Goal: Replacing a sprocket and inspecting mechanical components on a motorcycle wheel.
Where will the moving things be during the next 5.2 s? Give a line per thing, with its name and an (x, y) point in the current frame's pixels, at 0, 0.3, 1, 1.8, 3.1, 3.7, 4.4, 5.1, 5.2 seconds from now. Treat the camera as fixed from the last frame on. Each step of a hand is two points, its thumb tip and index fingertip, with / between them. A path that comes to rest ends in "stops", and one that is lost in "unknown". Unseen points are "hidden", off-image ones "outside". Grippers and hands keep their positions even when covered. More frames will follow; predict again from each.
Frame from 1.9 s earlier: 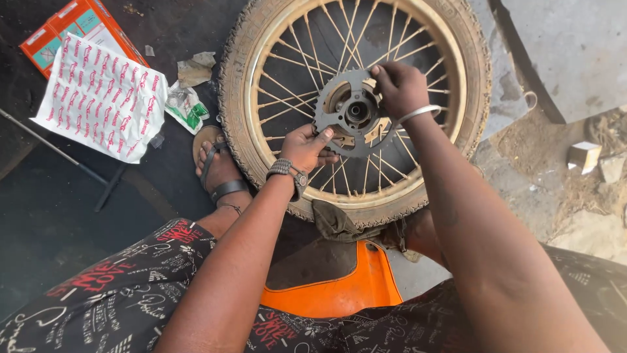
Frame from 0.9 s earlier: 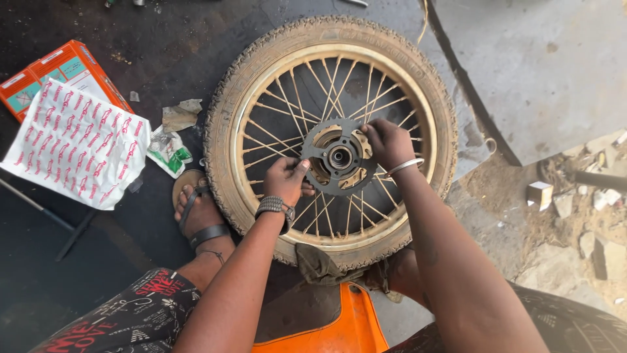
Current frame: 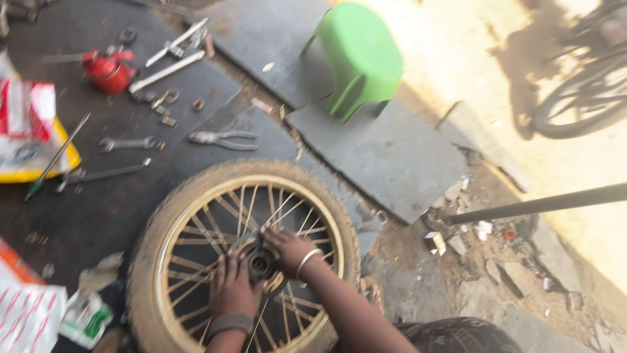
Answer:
grey toothed sprocket: (258, 265) (258, 257) (256, 263) (245, 269) (245, 269) (245, 269) (245, 269) (246, 259) (244, 258)
left hand: (265, 281)/(242, 253) (263, 278)/(243, 249) (263, 283)/(240, 254) (261, 271)/(250, 253) (267, 267)/(250, 258) (266, 259)/(263, 257) (256, 263)/(256, 257) (280, 257)/(268, 263) (280, 257)/(270, 263)
right hand: (270, 268)/(262, 230) (271, 267)/(259, 227) (275, 270)/(256, 229) (340, 324)/(334, 267) (323, 316)/(317, 281) (326, 310)/(320, 275) (313, 310)/(308, 270) (310, 314)/(306, 274) (308, 316)/(304, 275)

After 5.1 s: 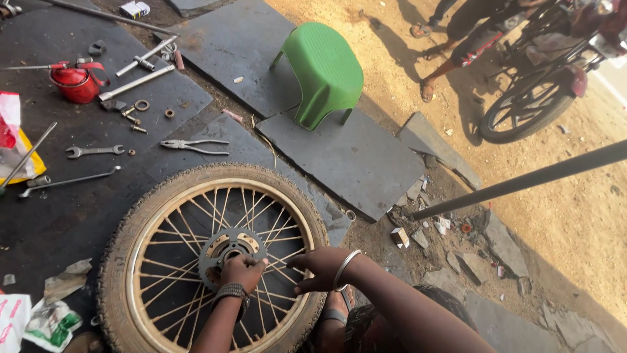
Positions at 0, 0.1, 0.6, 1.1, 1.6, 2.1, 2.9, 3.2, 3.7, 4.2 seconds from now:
grey toothed sprocket: (233, 260) (231, 258) (230, 263) (227, 270) (216, 279) stops
left hand: (265, 261)/(255, 270) (265, 261)/(256, 269) (261, 270)/(244, 274) (257, 261)/(250, 260) (269, 235)/(266, 235) (363, 163)/(385, 162) (41, 128)/(73, 152) (80, 133)/(99, 158) (72, 140)/(93, 157) (72, 137)/(93, 156)
right hand: (297, 293)/(289, 265) (294, 295)/(288, 265) (297, 296)/(288, 268) (298, 298)/(285, 270) (294, 300)/(291, 274) (280, 309)/(272, 277) (282, 301)/(274, 272) (472, 133)/(505, 101) (298, 270)/(272, 235) (277, 331)/(256, 303)

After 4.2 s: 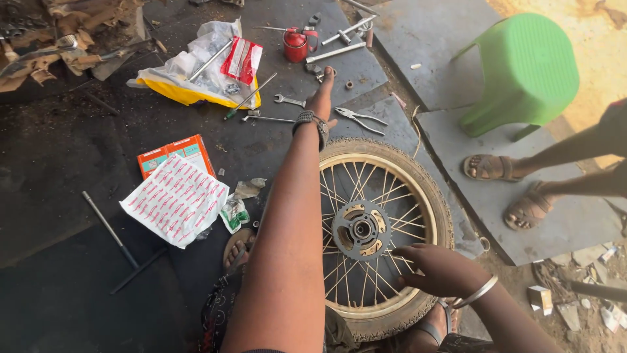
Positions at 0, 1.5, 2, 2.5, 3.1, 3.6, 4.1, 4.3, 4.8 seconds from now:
bunch of brass-coloured bolts: hidden (318, 107) (315, 115) (312, 124) (351, 183) (333, 188) (335, 170) (341, 172) (359, 175)
left hand: (327, 66)/(322, 88) (318, 104)/(320, 96) (323, 126)/(324, 117) (318, 130)/(316, 125) (361, 185)/(361, 180) (336, 172)/(350, 170) (335, 150)/(341, 152) (340, 150)/(344, 152) (349, 174)/(352, 174)

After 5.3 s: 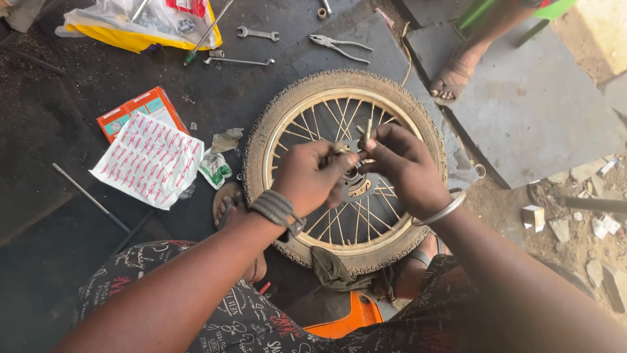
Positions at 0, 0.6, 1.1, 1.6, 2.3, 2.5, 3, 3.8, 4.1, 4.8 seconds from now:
bunch of brass-coloured bolts: (361, 142) (379, 130) (391, 130) (407, 124) (396, 139) (393, 142) (394, 160) (396, 152) (338, 185) (432, 152)
small metal nut: hidden (318, 125) (337, 132) hidden hidden hidden (308, 145) hidden hidden hidden
left hand: (355, 161)/(348, 173) (306, 112)/(329, 114) (329, 130)/(326, 103) (339, 140)/(341, 137) (316, 140)/(319, 134) (316, 141)/(318, 137) (314, 127)/(318, 132) (299, 160)/(309, 155) (311, 153)/(342, 178) (348, 195)/(329, 166)
right hand: (369, 145)/(367, 144) (398, 118)/(383, 127) (408, 120)/(397, 124) (426, 116)/(411, 118) (413, 129)/(391, 131) (407, 136)/(388, 138) (400, 149)/(387, 155) (409, 143)/(394, 145) (351, 184)/(342, 182) (435, 165)/(442, 152)

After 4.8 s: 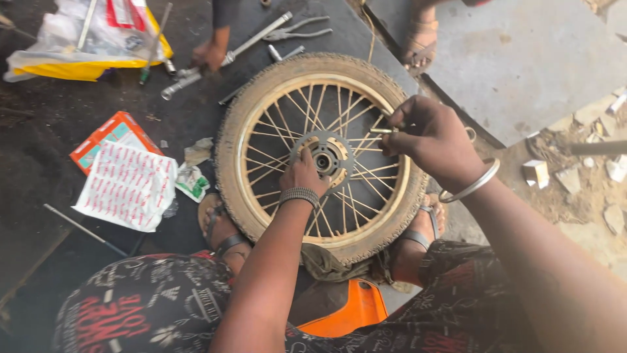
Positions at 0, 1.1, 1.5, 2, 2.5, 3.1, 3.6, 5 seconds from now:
left hand: (328, 179)/(305, 153) (297, 167)/(301, 160) (307, 167)/(300, 167) (307, 174)/(300, 165) (305, 174)/(307, 164) (308, 174)/(304, 166) (312, 174)/(303, 166) (313, 169)/(306, 164)

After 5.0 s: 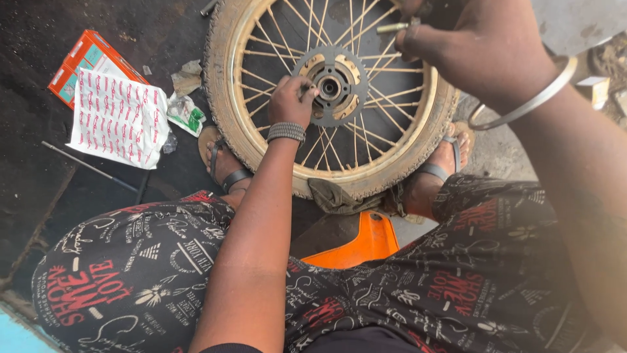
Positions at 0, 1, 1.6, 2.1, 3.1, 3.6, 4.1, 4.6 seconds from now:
bunch of brass-coloured bolts: (396, 26) (392, 31) (391, 34) (347, 55) (225, 99) (228, 105) stops
single brass-coloured bolt: (306, 89) (305, 89) (313, 87) (296, 74) hidden hidden hidden hidden
white wrapper with red print: (119, 118) (119, 118) (119, 118) (119, 118) (119, 118) (128, 131) (197, 188) (228, 190)
left hand: (317, 91)/(309, 86) (314, 93)/(312, 79) (325, 101)/(320, 80) (303, 65)/(301, 68) (278, 279)/(276, 277) (184, 168)/(178, 162) (245, 210)/(237, 209) (178, 133)/(167, 124)
right hand: (402, 36)/(405, 15) (399, 43)/(405, 29) (399, 45)/(412, 20) (343, 47)/(353, 50) (230, 102)/(229, 100) (342, 181)/(333, 153) (402, 177)/(391, 144) (448, 188)/(437, 159)

